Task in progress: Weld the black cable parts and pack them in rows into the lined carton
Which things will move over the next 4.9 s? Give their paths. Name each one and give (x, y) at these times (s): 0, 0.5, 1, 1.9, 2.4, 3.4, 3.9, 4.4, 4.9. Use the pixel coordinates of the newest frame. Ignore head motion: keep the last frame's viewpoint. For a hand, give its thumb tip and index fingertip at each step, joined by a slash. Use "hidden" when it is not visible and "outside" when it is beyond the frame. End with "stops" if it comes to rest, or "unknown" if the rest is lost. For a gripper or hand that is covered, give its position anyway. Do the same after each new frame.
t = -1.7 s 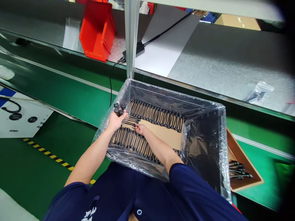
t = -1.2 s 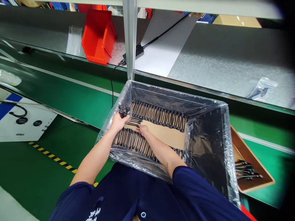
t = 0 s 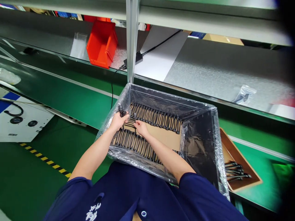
first bundle of black cables: (123, 113) (124, 114) (125, 114) (124, 115) (127, 118) (130, 121) (129, 121) (131, 122) (134, 124)
left hand: (130, 116)/(129, 114) (129, 118)/(130, 114) (132, 117)/(129, 117) (130, 116)/(129, 114) (133, 120)/(131, 119) (133, 123)/(132, 125) (132, 124)/(130, 124) unknown
right hand: (133, 124)/(133, 126) (129, 128)/(127, 128) (127, 127)/(126, 126) (148, 126)/(147, 127) (150, 125)/(149, 125) (150, 125)/(150, 126) unknown

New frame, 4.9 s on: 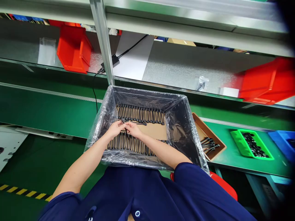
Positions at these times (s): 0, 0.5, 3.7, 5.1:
second bundle of black cables: (209, 145) (209, 145) (145, 121) (112, 116)
left hand: (126, 124)/(125, 123) (125, 127)/(124, 122) (150, 130)/(148, 123) (118, 115)/(114, 114)
right hand: (125, 125)/(123, 126) (136, 127)/(135, 127) (143, 129)/(140, 124) (141, 125)/(141, 126)

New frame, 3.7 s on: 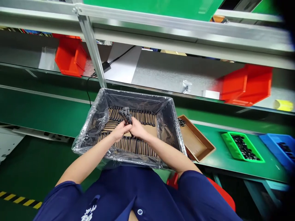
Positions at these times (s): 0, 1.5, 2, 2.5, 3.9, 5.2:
second bundle of black cables: (127, 117) (97, 111) (98, 110) (103, 112) (105, 112) hidden
left hand: (132, 125)/(132, 120) (106, 113)/(104, 113) (107, 114)/(104, 113) (111, 115)/(108, 116) (113, 117)/(110, 117) unknown
right hand: (127, 126)/(125, 121) (132, 126)/(132, 127) unknown

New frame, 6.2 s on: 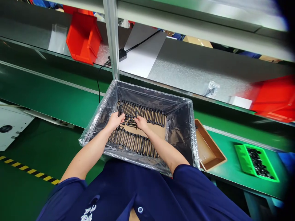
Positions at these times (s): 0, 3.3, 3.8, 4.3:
second bundle of black cables: (120, 113) (134, 118) (136, 118) (136, 120)
left hand: (126, 114)/(124, 117) (137, 122)/(136, 119) (134, 119)/(135, 121) (135, 124)/(135, 123)

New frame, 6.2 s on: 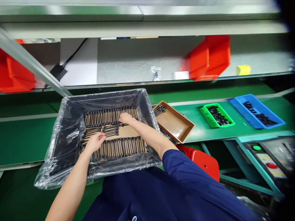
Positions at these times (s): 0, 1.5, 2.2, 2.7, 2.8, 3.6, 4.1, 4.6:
third bundle of black cables: (159, 110) hidden (98, 140) (87, 136) (89, 136) (88, 134) (94, 134) (97, 136)
left hand: (106, 137)/(105, 136) (105, 135)/(103, 135) (102, 135)/(106, 133) (91, 129)/(91, 130) (92, 129)/(92, 130) (92, 129)/(90, 130) (100, 131)/(98, 131) (105, 134)/(103, 131)

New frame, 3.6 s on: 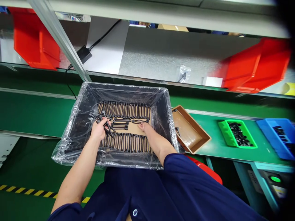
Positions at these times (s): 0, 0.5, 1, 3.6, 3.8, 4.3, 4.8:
third bundle of black cables: (103, 122) (109, 124) (111, 127) (117, 124) (117, 126) (115, 123) (112, 124)
single black cable: hidden hidden hidden hidden (126, 123) (132, 117) (133, 125)
left hand: (109, 118)/(105, 118) (116, 122)/(112, 121) (120, 126)/(117, 123) (121, 127)/(119, 127) (122, 128)/(121, 128) (119, 125)/(119, 127) (118, 126)/(117, 124)
right hand: (141, 123)/(140, 122) (131, 118)/(130, 119) (125, 117)/(126, 120) (133, 123)/(133, 124) (124, 124)/(124, 124) (129, 120)/(128, 121) (136, 127)/(134, 128)

